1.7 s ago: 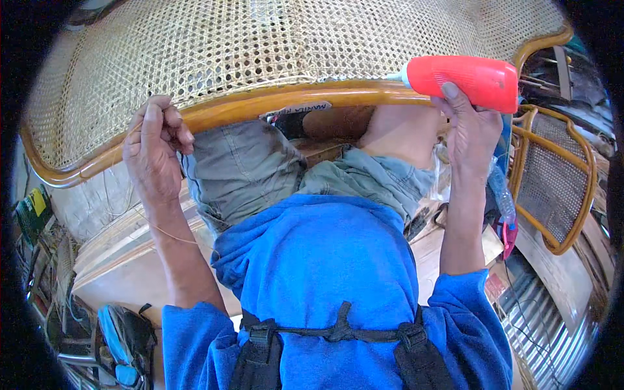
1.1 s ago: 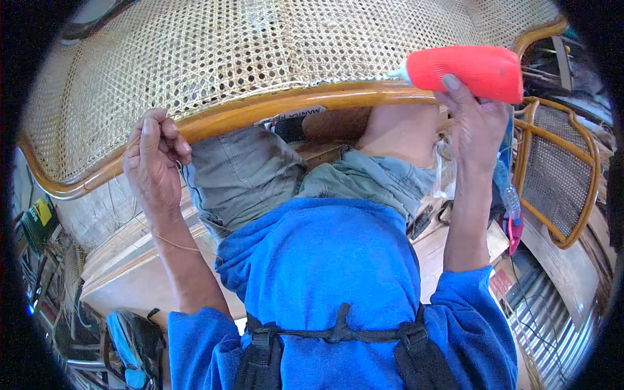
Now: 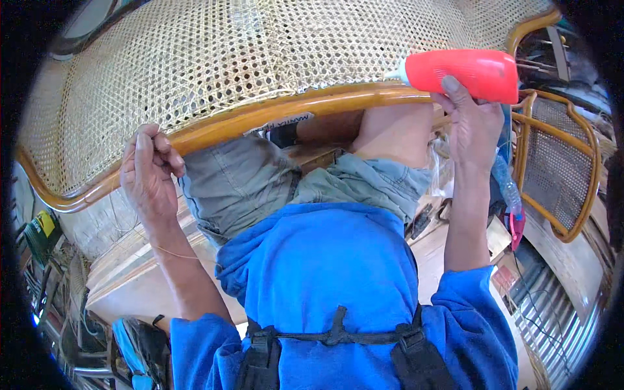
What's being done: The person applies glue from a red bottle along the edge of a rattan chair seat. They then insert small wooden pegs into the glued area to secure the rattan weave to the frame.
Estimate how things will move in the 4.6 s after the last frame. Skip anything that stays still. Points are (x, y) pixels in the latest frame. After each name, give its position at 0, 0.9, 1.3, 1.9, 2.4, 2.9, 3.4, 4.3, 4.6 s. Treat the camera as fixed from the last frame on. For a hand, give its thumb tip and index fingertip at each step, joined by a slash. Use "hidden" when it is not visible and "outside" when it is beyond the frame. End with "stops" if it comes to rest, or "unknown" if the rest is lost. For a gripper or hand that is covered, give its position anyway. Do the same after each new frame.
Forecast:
red glue bottle: (459, 74) (450, 70) (460, 80) (453, 67) (474, 70) (462, 72) (463, 63) (465, 69) (485, 71)
thin rattan strand: (170, 253) (170, 259) (172, 257) (173, 252) (171, 259) (174, 254) (175, 256) (182, 248) (183, 250)
right hand: (449, 79)/(463, 64) (433, 78)/(443, 70) (446, 87)/(459, 72) (437, 77)/(445, 68) (464, 75)/(469, 64) (451, 77)/(457, 69) (449, 75)/(458, 64) (450, 75)/(457, 68) (475, 71)/(481, 59)

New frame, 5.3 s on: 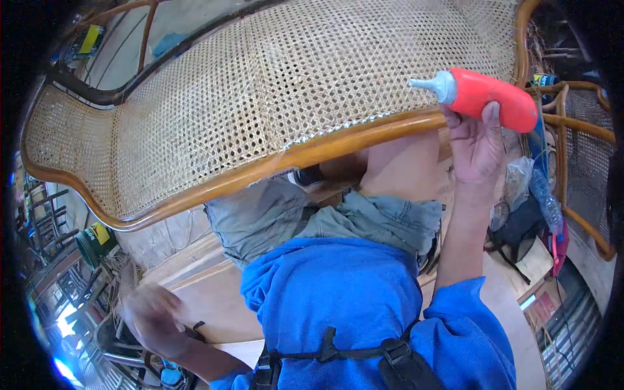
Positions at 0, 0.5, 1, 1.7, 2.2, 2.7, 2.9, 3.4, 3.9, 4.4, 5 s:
red glue bottle: (485, 97) (467, 91) (459, 89) (448, 85) (456, 88) (448, 85) (439, 83) (468, 87) (456, 83) (480, 86) (463, 85)
thin rattan strand: (299, 242) (385, 216) (423, 214) stops
left hand: (155, 319)/(166, 296) (354, 170)/(360, 171) (347, 176)/(348, 175) (347, 178)/(349, 177) (349, 179)/(348, 178) (349, 178)/(348, 176) stops
right hand: (493, 106)/(488, 87) (454, 99)/(462, 83) (445, 96)/(450, 85) (426, 98)/(435, 87) (438, 98)/(446, 83) (426, 98)/(437, 84) (418, 100)/(431, 86) (455, 93)/(463, 79) (437, 93)/(448, 77) (465, 91)/(475, 76) (446, 93)/(455, 83)

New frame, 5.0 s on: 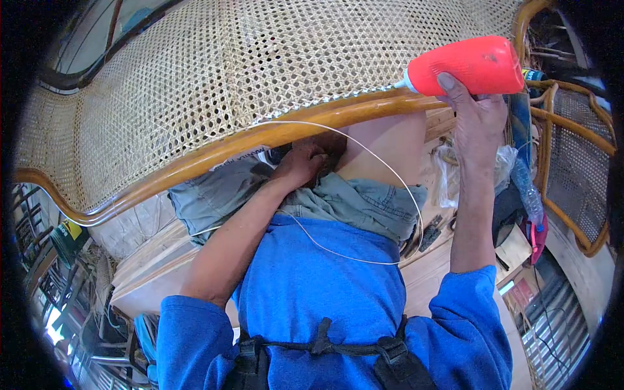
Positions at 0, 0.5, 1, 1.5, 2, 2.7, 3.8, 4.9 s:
red glue bottle: (463, 67) (481, 82) (473, 79) (464, 64) (471, 75) (471, 81) (470, 69) (476, 68)
right hand: (444, 73)/(453, 63) (468, 81)/(479, 70) (461, 83)/(473, 70) (446, 73)/(454, 64) (455, 77)/(466, 66) (446, 81)/(463, 65) (443, 78)/(454, 66) (455, 73)/(462, 66)

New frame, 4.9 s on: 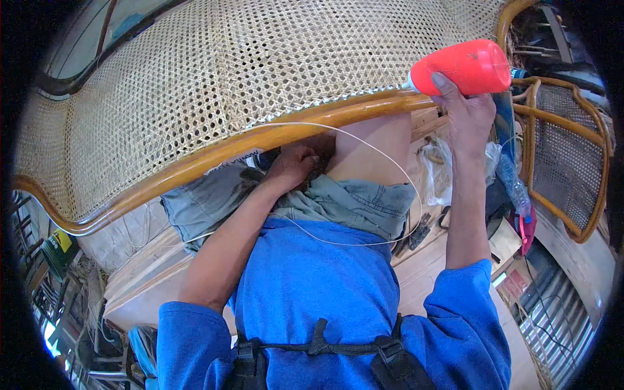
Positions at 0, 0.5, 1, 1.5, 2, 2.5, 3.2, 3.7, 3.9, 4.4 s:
red glue bottle: (459, 69) (474, 81) (466, 69) (478, 78) (463, 68) (470, 72) (478, 73) (470, 71) (468, 64) (481, 78)
right hand: (439, 75)/(445, 68) (457, 81)/(467, 71) (447, 75)/(456, 64) (469, 77)/(475, 68) (443, 79)/(456, 65) (451, 75)/(461, 64) (461, 73)/(470, 65) (451, 75)/(460, 66) (449, 68)/(456, 63) (465, 77)/(474, 70)

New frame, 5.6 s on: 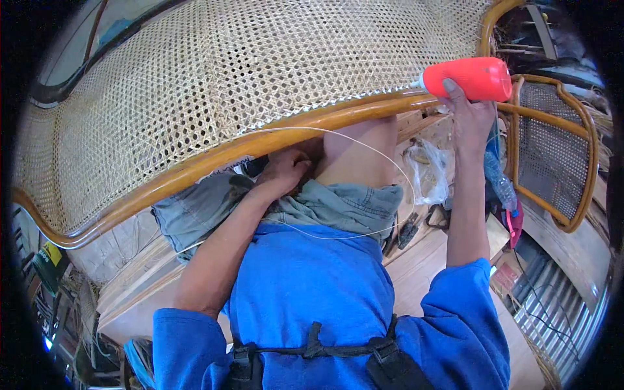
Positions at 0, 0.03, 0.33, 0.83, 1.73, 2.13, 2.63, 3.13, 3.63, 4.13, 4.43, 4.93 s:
red glue bottle: (465, 79) (465, 79) (463, 78) (471, 74) (453, 63) (476, 75) (467, 76) (467, 73) (473, 77) (469, 74) (467, 82) (475, 87)
right hand: (449, 81)/(460, 71) (448, 82)/(460, 71) (446, 82)/(458, 73) (455, 73)/(465, 66) (434, 75)/(444, 68) (459, 77)/(465, 70) (452, 79)/(459, 70) (448, 81)/(460, 70) (456, 79)/(464, 72) (452, 78)/(460, 71) (450, 85)/(461, 78) (461, 85)/(469, 78)

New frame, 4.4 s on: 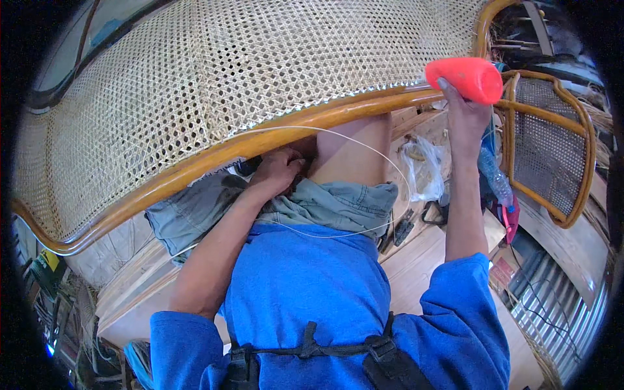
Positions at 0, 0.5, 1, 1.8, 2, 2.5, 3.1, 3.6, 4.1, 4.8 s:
red glue bottle: (464, 79) (472, 84) (467, 70) (477, 81) (473, 79) (470, 67) (481, 76) (477, 71) (491, 76) (481, 79)
right hand: (447, 81)/(458, 75) (458, 82)/(466, 75) (451, 74)/(458, 68) (460, 81)/(469, 72) (457, 80)/(467, 72) (453, 72)/(459, 66) (467, 76)/(475, 69) (461, 73)/(467, 66) (477, 74)/(486, 68) (469, 78)/(475, 71)

